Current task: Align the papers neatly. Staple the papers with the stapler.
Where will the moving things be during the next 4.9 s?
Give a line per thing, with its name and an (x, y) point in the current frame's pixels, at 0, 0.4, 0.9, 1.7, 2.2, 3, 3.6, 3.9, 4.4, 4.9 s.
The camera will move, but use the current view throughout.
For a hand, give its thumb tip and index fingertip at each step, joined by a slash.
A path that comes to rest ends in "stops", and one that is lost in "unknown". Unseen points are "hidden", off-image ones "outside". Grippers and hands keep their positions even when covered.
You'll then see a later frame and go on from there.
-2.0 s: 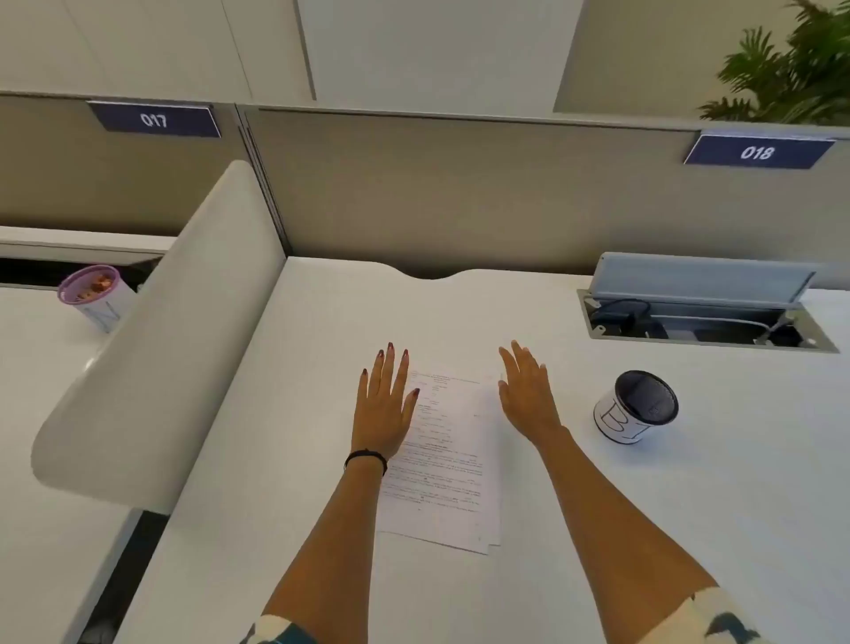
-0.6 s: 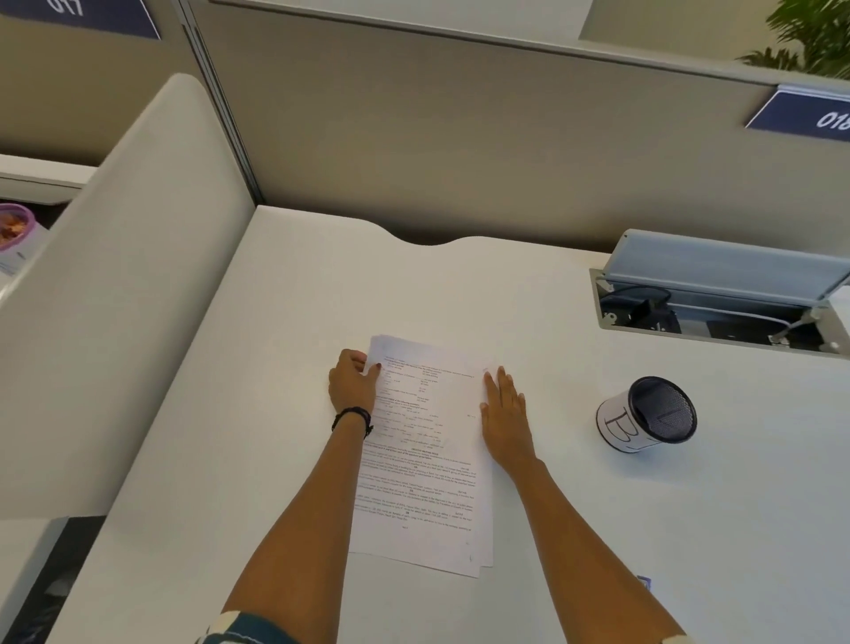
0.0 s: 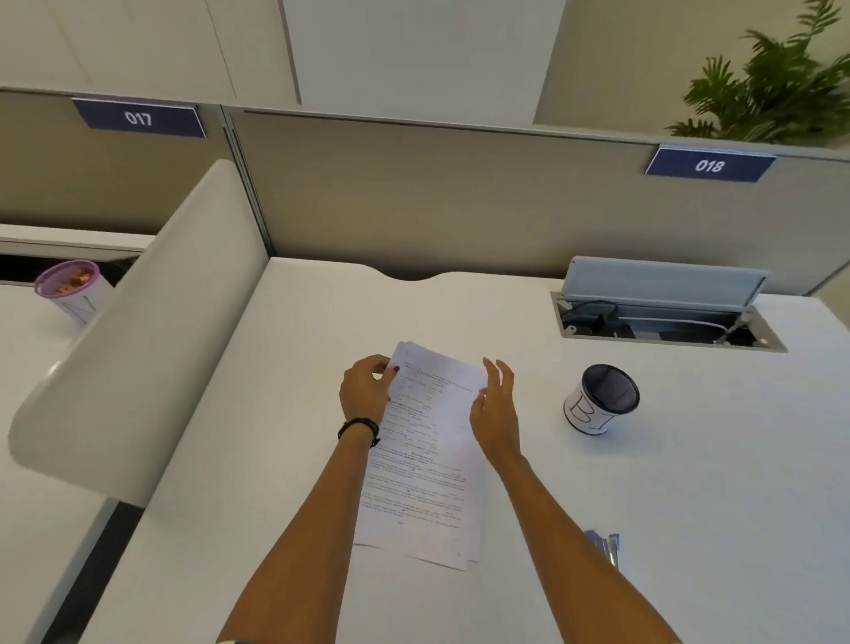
stack of printed white papers: (425, 454) (492, 325) (454, 484) (460, 518) (457, 508) (464, 510) (457, 503) (449, 504) (494, 498) (490, 496)
small blue and silver stapler: (606, 551) (603, 550) (601, 549) (613, 567) (572, 564) (542, 600) (561, 594) (562, 602) (535, 605) (519, 603)
left hand: (395, 365)/(395, 369) (460, 341)/(467, 334) (473, 568)/(480, 545) (495, 618)/(477, 552) (487, 592)/(479, 541) (506, 590)/(520, 583) (500, 597)/(492, 550) (506, 601)/(489, 551) (497, 614)/(499, 542) (523, 629)/(497, 539)
right hand: (480, 395)/(485, 360) (542, 398)/(548, 357) (616, 562)/(602, 540) (621, 596)/(628, 558) (576, 580)/(583, 545) (563, 579)/(533, 607) (563, 603)/(548, 594) (562, 606)/(552, 604) (533, 614)/(532, 608) (514, 607)/(514, 596)

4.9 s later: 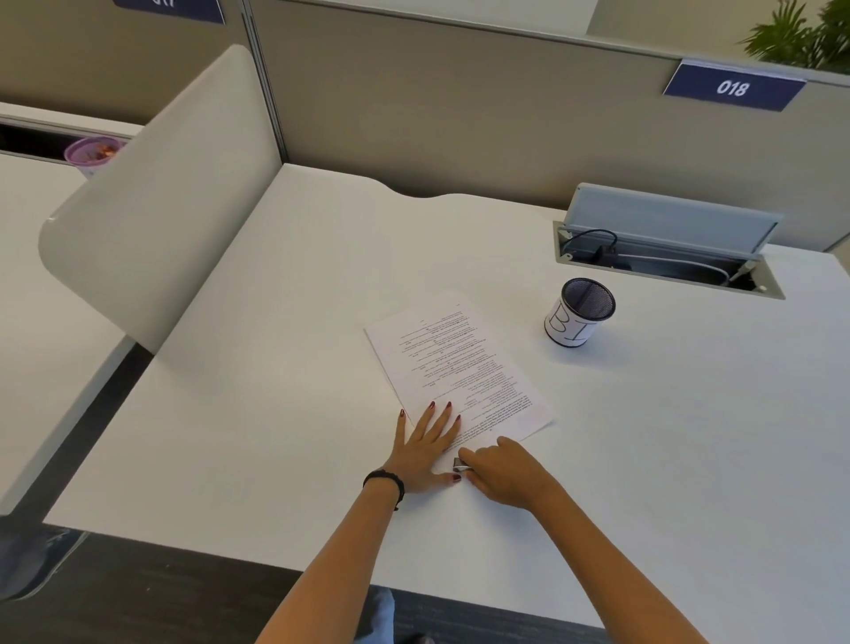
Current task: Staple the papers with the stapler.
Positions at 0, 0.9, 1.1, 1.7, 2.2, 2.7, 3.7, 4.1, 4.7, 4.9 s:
small blue and silver stapler: (470, 466) (464, 467) (464, 469) (469, 454) (462, 471) (456, 469) (481, 469) (479, 469) (584, 459) (588, 468)
left hand: (468, 477)/(459, 414) (470, 475)/(461, 412) (467, 474)/(461, 412) (462, 476)/(461, 413) (469, 475)/(461, 413) (469, 475)/(462, 413) (461, 478)/(461, 413) (459, 475)/(459, 414) (458, 458)/(470, 421) (453, 427)/(457, 422)
right hand: (463, 461)/(466, 456) (463, 461)/(468, 458) (466, 462)/(471, 460) (464, 447)/(470, 449) (464, 469)/(472, 470) (465, 475)/(471, 476) (467, 451)/(472, 470) (469, 443)/(465, 461) (579, 456)/(581, 448) (582, 462)/(593, 457)

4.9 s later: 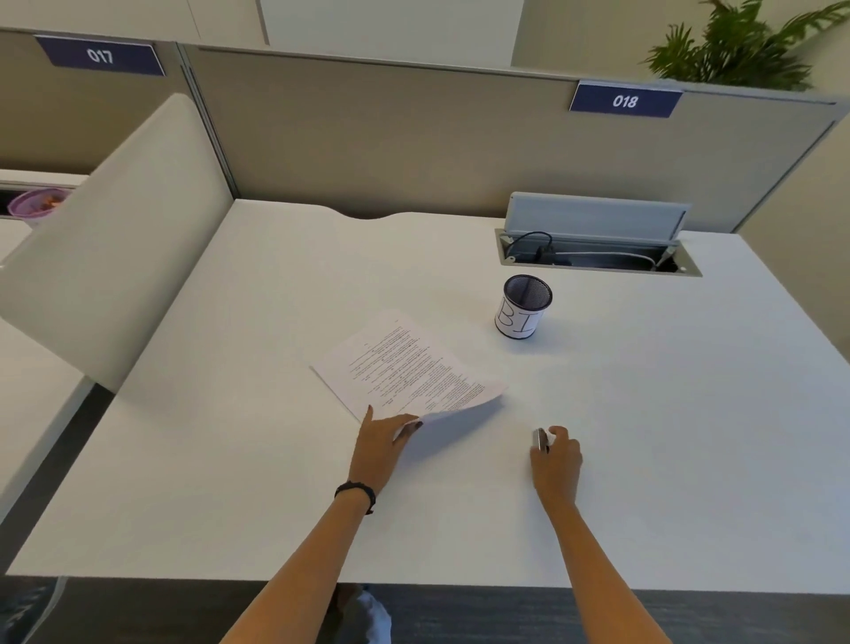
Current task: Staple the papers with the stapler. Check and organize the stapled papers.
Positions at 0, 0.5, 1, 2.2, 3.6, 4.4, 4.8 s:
stack of printed white papers: (404, 374) (420, 387) (420, 364) (421, 342) (435, 334) (436, 356) (440, 357)
left hand: (415, 421)/(420, 418) (412, 369)/(400, 393) (399, 337)/(408, 333) (409, 324)/(412, 325) (421, 313)/(421, 316) (433, 296)/(428, 325) (445, 286)/(436, 322)
right hand: (539, 440)/(549, 435) (485, 371)/(484, 363) (410, 332)/(422, 320) (420, 313)/(437, 288) (439, 304)/(437, 301) (454, 295)/(444, 304) (450, 287)/(457, 290)

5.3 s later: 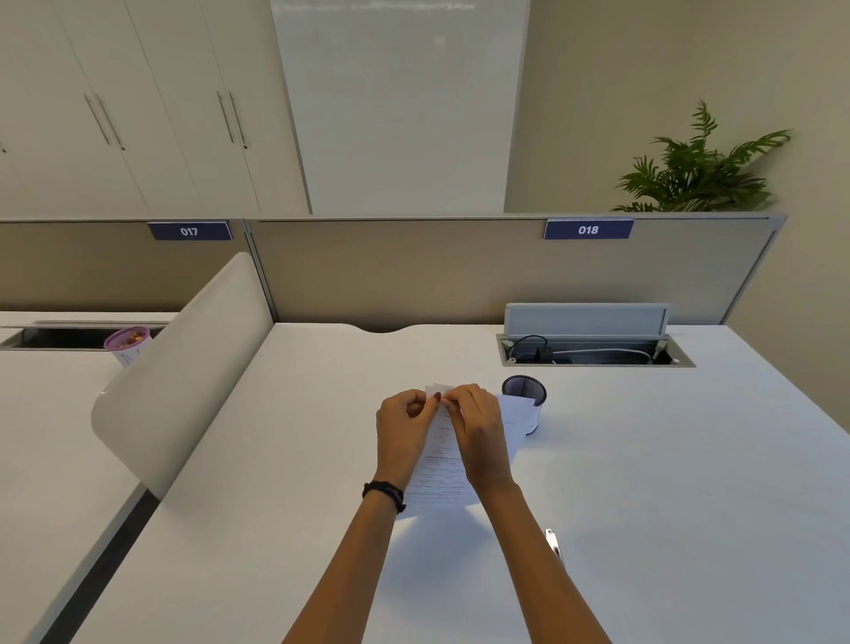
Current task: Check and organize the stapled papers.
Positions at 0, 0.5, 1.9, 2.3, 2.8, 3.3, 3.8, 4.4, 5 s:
stack of printed white papers: (445, 455) (439, 450) (433, 414) (433, 379) (429, 358) (433, 365) (438, 405) (422, 409) (427, 429)
left hand: (436, 393)/(437, 413) (434, 388)/(437, 401) (413, 335)/(415, 350) (418, 313)/(419, 319) (422, 311)/(427, 318) (403, 303)/(408, 309) (377, 316)/(386, 319) (390, 399)/(373, 385) (396, 422)/(374, 403)
right hand: (439, 400)/(445, 397) (424, 413)/(435, 390) (512, 355)/(512, 363) (520, 366)/(522, 370) (524, 358)/(518, 357) (486, 350)/(503, 336) (485, 362)/(486, 360) (448, 391)/(458, 383) (456, 418)/(467, 410)

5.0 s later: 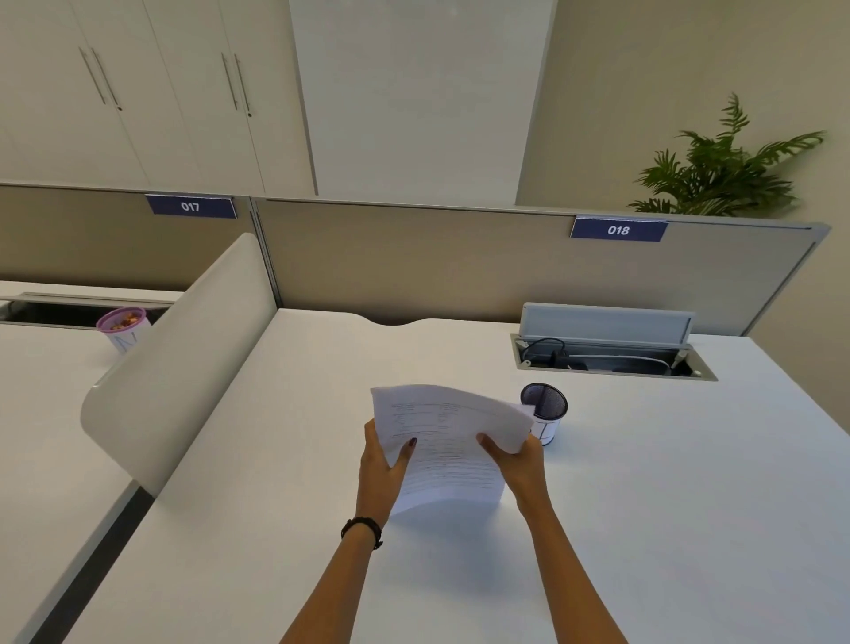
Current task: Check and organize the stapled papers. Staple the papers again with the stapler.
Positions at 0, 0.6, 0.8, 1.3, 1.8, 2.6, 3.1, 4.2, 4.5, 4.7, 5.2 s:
stack of printed white papers: (448, 446) (448, 439) (449, 439) (446, 440) (451, 451) (439, 464) (449, 477) (434, 525) (430, 533) (426, 536) (426, 540)
small blue and silver stapler: hidden hidden hidden hidden hidden hidden hidden (569, 581) (575, 581) (583, 565) (579, 498)
left hand: (415, 437)/(391, 415) (410, 428)/(391, 412) (406, 423)/(390, 410) (379, 392)/(384, 395) (379, 385)/(380, 383) (410, 388)/(414, 380) (419, 393)/(427, 391) (413, 430)/(417, 426) stops
right hand: (479, 435)/(491, 426) (483, 427)/(492, 414) (483, 426)/(491, 414) (482, 421)/(489, 409) (487, 414)/(493, 404) (425, 389)/(423, 367) (432, 391)/(429, 387) (549, 600)/(587, 592) (571, 596)/(588, 598) (581, 569)/(591, 589) (583, 477)/(586, 497)

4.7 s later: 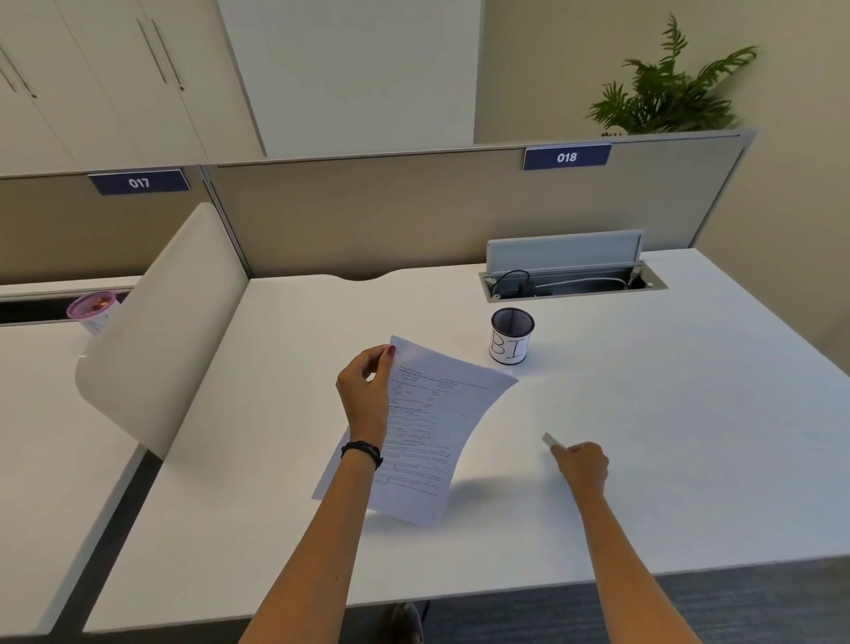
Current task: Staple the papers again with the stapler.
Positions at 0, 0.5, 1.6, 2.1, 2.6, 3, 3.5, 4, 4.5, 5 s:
small blue and silver stapler: (556, 446) (545, 385) (461, 357) (457, 360) (455, 363) (458, 362) (480, 346) (530, 421) (538, 449) (538, 451)
left hand: (387, 350)/(393, 348) (389, 347)/(394, 344) (433, 347)/(436, 343) (433, 349)/(435, 348) (431, 353)/(431, 353) (434, 353)/(435, 352) (424, 349)/(426, 348) (412, 351)/(411, 351) stops
right hand: (555, 449)/(565, 464) (546, 366)/(551, 383) (437, 366)/(438, 349) (436, 368)/(437, 357) (434, 370)/(440, 370) (437, 367)/(441, 370) (462, 353)/(465, 344) (518, 421)/(531, 428) (529, 453)/(544, 448) (533, 449)/(548, 450)

